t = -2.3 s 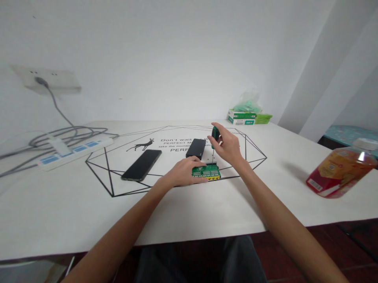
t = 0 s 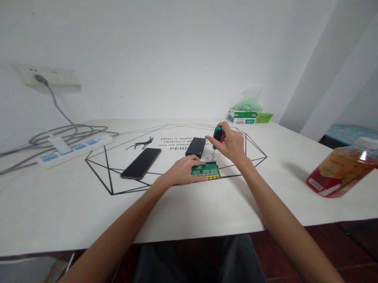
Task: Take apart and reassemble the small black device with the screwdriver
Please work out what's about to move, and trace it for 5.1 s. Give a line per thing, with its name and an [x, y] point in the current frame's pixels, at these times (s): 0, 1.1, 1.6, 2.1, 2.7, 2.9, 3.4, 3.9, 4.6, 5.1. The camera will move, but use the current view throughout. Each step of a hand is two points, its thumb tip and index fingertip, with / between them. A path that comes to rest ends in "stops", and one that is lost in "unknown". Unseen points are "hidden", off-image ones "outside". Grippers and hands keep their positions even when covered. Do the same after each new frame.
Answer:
green and black screwdriver: [216, 139] [211, 143] [211, 143] [211, 142] [211, 143] [211, 143] [211, 144] [211, 142] [214, 140] [210, 143]
right hand: [208, 135]/[216, 130] [207, 137]/[214, 136] [207, 138]/[214, 137] [208, 137]/[214, 136] [206, 138]/[213, 137] [207, 138]/[213, 136] [207, 138]/[213, 137] [213, 132]/[219, 132] [215, 129]/[220, 130] [205, 137]/[209, 129]

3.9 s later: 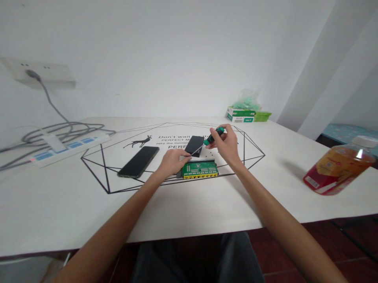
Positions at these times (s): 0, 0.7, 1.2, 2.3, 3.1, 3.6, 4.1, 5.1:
green and black screwdriver: [210, 140] [212, 138] [208, 141] [201, 141] stops
left hand: [190, 158]/[192, 157] [196, 158]/[195, 155] [204, 164]/[206, 164] [204, 167]/[202, 167] stops
right hand: [211, 130]/[217, 131] [214, 127]/[219, 128] [203, 135]/[207, 127] [199, 138]/[197, 128] [195, 143]/[198, 125] [200, 143]/[199, 124] [198, 143]/[200, 124] [197, 145]/[200, 126]

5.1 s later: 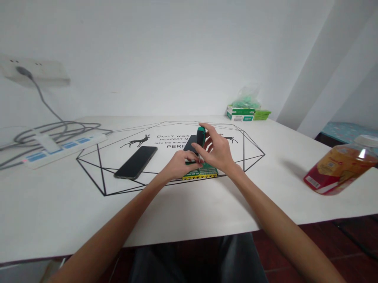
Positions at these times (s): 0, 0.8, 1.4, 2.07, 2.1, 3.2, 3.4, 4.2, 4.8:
left hand: [202, 166]/[203, 167] [202, 167]/[203, 166] [201, 166]/[201, 168] [201, 167]/[203, 169] [202, 168]/[203, 169] [201, 167]/[202, 168] [201, 167]/[203, 169] [187, 141]/[194, 148] [187, 146]/[190, 156]
right hand: [197, 145]/[199, 126] [199, 145]/[200, 124] [200, 144]/[200, 123] [199, 144]/[200, 124] [199, 144]/[200, 124] [193, 148]/[198, 125] [194, 147]/[198, 125] [196, 142]/[202, 127] [199, 140]/[208, 131]

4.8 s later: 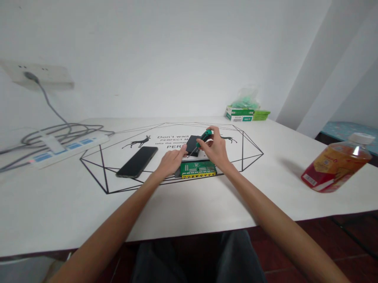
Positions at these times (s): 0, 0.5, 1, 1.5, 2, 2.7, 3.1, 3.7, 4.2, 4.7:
green and black screwdriver: [202, 140] [201, 141] [203, 138] [203, 138] [204, 136] [203, 137] [203, 136] [194, 137] [190, 137] [184, 136]
left hand: [186, 146]/[189, 156] [187, 147]/[190, 157] [185, 150]/[187, 154] [187, 154]/[188, 155] [187, 153]/[189, 154] [188, 153]/[190, 155] [191, 154]/[194, 152] [189, 159]/[192, 160] stops
right hand: [197, 139]/[206, 131] [198, 140]/[206, 132] [202, 135]/[211, 127] [203, 134]/[212, 125] [204, 133]/[214, 123] [202, 134]/[212, 123] [201, 134]/[211, 121] [189, 139]/[195, 123] [189, 136]/[190, 123] [179, 132]/[179, 121]

